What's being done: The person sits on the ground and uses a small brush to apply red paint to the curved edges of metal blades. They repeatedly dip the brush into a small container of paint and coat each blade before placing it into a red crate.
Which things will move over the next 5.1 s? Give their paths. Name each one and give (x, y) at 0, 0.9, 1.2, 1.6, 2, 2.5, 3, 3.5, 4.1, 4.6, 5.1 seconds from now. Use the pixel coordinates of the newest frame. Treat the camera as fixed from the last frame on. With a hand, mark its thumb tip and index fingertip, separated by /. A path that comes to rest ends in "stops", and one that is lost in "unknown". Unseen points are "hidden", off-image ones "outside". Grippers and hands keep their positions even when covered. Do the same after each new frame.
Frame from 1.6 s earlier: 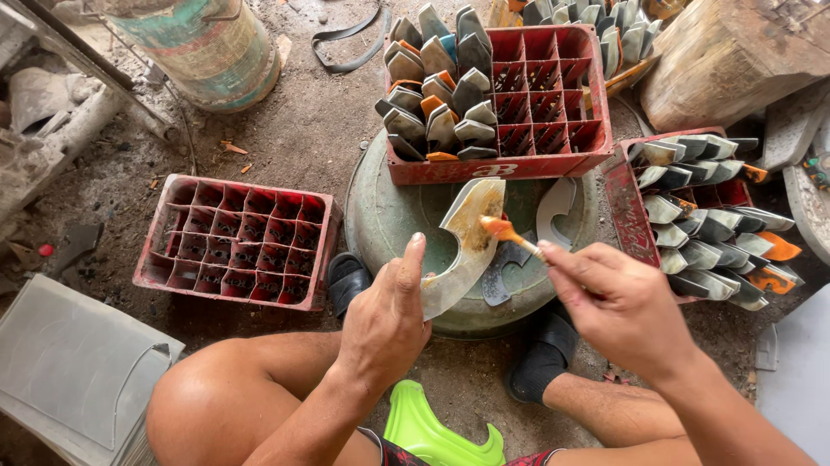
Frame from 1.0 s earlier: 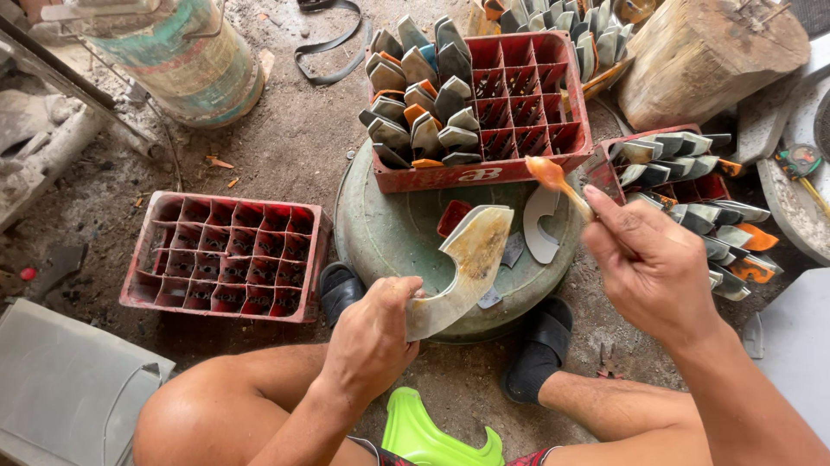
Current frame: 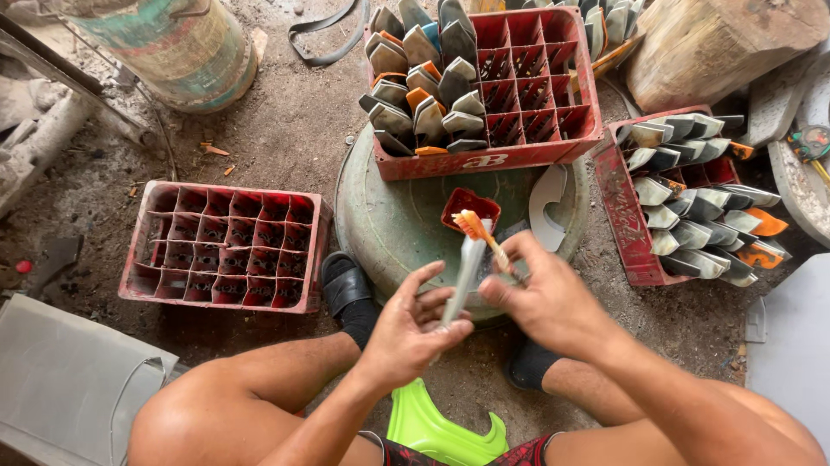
toothbrush with orange-stained head: (497, 250) (480, 231) (492, 226) (486, 249) (511, 248) (477, 297) (505, 256) (543, 247) (516, 280) (533, 242) (526, 256)
stack of pale curved blades: (463, 281) (449, 297) (432, 287) (419, 280) (432, 294) (442, 305) (434, 302) (454, 277) (462, 287) (472, 286) (475, 288)
left hand: (463, 326)/(449, 277) (460, 327)/(454, 313) (444, 314)/(439, 301) (433, 297)/(432, 286) (432, 325)/(455, 297) (439, 346)/(461, 313) (435, 359)/(459, 321) (463, 343)/(458, 303) (420, 315)/(434, 279) (414, 317)/(439, 283) (414, 318)/(440, 286)
right hand: (485, 287)/(497, 269) (486, 233)/(483, 230) (503, 234)/(501, 228) (500, 245)/(495, 253) (537, 282)/(519, 251) (502, 318)/(481, 288) (517, 292)/(504, 258) (558, 275)/(549, 244) (548, 304)/(520, 277) (564, 277)/(538, 248) (560, 284)/(527, 254)

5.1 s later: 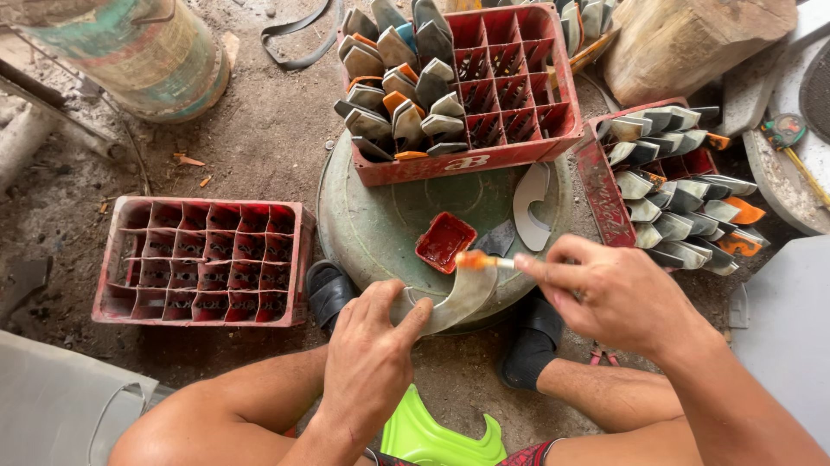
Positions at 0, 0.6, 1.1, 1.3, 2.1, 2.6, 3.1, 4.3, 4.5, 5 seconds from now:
toothbrush with orange-stained head: (511, 264) (502, 300) (497, 302) (533, 243) (566, 253) (606, 261) (745, 212) outside outside (812, 91)
stack of pale curved blades: (462, 300) (452, 301) (446, 293) (444, 293) (491, 310) (541, 315) (637, 266) outside outside (477, 16)
left hand: (401, 335)/(425, 300) (401, 332)/(419, 296) (408, 337)/(413, 295) (404, 340)/(411, 297) (478, 374)/(474, 323) (520, 381)/(528, 316) (560, 319)/(543, 232) outside/(466, 2) outside outside
right hand: (547, 291)/(512, 262) (543, 321)/(510, 293) (538, 318)/(506, 293) (557, 280)/(534, 250) (525, 312)/(506, 243) (563, 303)/(533, 252) (703, 229)/(660, 192) (825, 55)/(751, 65) (824, 64)/(763, 62) (771, 102)/(724, 94)

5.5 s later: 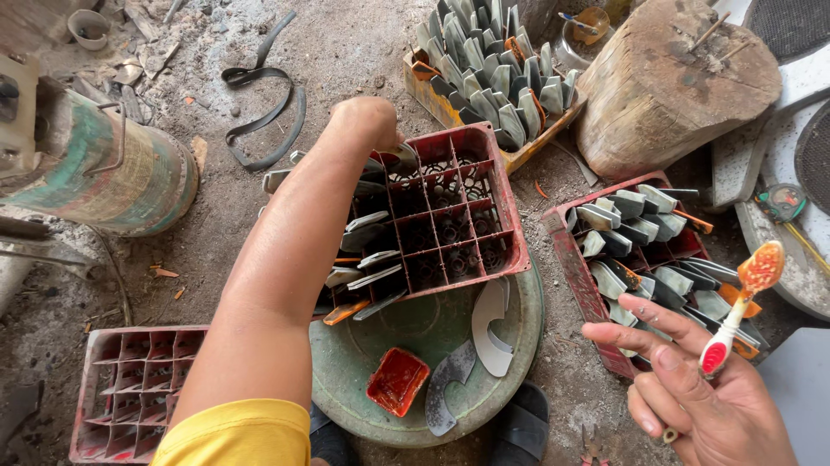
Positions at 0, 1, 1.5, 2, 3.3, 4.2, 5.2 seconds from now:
toothbrush with orange-stained head: (724, 339) (719, 348) (708, 352) (725, 370) (560, 359) (500, 369) (392, 401)
dark gray speckled curved blade: (444, 381) (444, 381) (444, 381) (444, 381) (382, 222) (342, 273) outside
left hand: (409, 146)/(381, 138) (402, 161)/(387, 137) (423, 166)/(398, 112) (458, 128)/(437, 96) (388, 250)/(371, 231) (341, 333)/(317, 300) outside
right hand: (671, 351)/(632, 306) (669, 359)/(622, 317) (659, 362)/(612, 326) (672, 386)/(621, 340) (571, 391)/(577, 356) (520, 395)/(513, 371) (399, 418)/(406, 405)

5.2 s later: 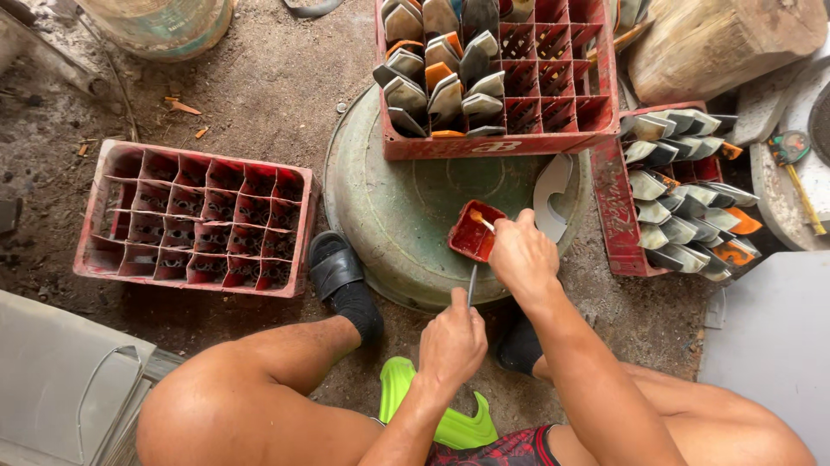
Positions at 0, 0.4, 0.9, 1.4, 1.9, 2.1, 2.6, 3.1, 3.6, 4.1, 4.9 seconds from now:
toothbrush with orange-stained head: (490, 227) (509, 239) (491, 227) (522, 229) (540, 250) (638, 226) (555, 268) (519, 272) (579, 235) (552, 269) (522, 284)
dark gray speckled curved blade: (471, 285) (464, 282) (475, 278) (475, 279) (476, 301) (471, 301) (482, 234) (472, 254) (468, 255) (463, 259) (471, 276)
left hand: (475, 309)/(463, 304) (472, 305)/(460, 302) (477, 300)/(466, 295) (475, 300)/(464, 294) (482, 320)/(468, 305) (465, 326)/(465, 314) (485, 288)/(478, 273) (474, 312)/(468, 296) (469, 320)/(463, 302) (457, 324)/(448, 320) (419, 355)/(455, 313)
right hand: (499, 240)/(502, 233) (522, 258)/(519, 246) (501, 244)/(502, 241) (558, 245)/(543, 241) (569, 250)/(543, 253) (693, 224)/(644, 228) (570, 296)/(555, 259) (530, 302)/(521, 266) (584, 270)/(586, 230) (578, 299)/(565, 268) (542, 313)/(528, 281)

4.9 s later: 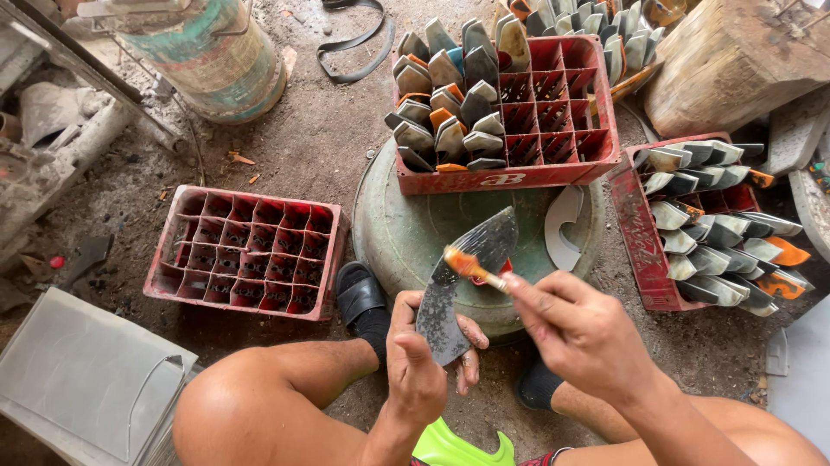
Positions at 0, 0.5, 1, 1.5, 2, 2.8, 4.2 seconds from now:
toothbrush with orange-stained head: (499, 283) (476, 312) (493, 282) (497, 283) (603, 209) (607, 132) (628, 123)
dark gray speckled curved blade: (451, 274) (452, 277) (439, 272) (431, 260) (474, 244) (498, 168) (524, 152)
left hand: (400, 337)/(442, 311) (368, 354)/(436, 318) (372, 342)/(426, 312) (382, 321)/(418, 315) (454, 317)/(442, 283) (454, 231)/(449, 180) (476, 217)/(474, 169)
right hand: (520, 311)/(503, 280) (506, 334)/(482, 304) (510, 313)/(501, 272) (521, 308)/(509, 269) (623, 241)/(617, 201) (621, 172)/(614, 133) (634, 152)/(637, 118)

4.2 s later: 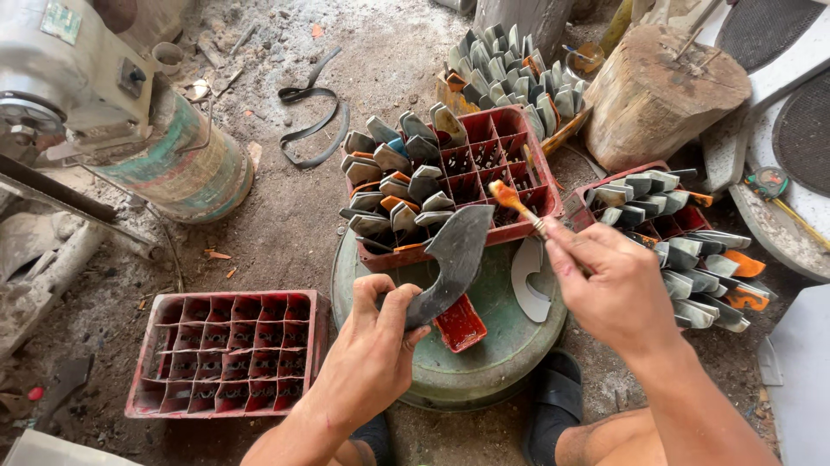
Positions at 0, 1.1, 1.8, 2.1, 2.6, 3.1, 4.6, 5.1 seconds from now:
toothbrush with orange-stained head: (539, 225) (445, 323) (451, 320) (507, 272) (459, 363) (507, 298) (465, 349) (461, 353)
dark gray speckled curved blade: (454, 263) (432, 261) (428, 261) (431, 270) (470, 317) (443, 288) (454, 382) (456, 381)
left hand: (421, 330)/(411, 287) (399, 330)/(373, 258) (397, 331)/(371, 261) (405, 336)/(391, 287) (411, 371)/(424, 316) (475, 367)/(468, 299) (432, 421)/(431, 386) (430, 411)/(434, 384)
right hand: (551, 250)/(546, 220) (479, 344)/(455, 315) (476, 342)/(453, 310) (527, 295)/(516, 266) (473, 369)/(491, 358) (459, 343)/(490, 346) (482, 359)/(478, 353) (467, 365)/(464, 347)

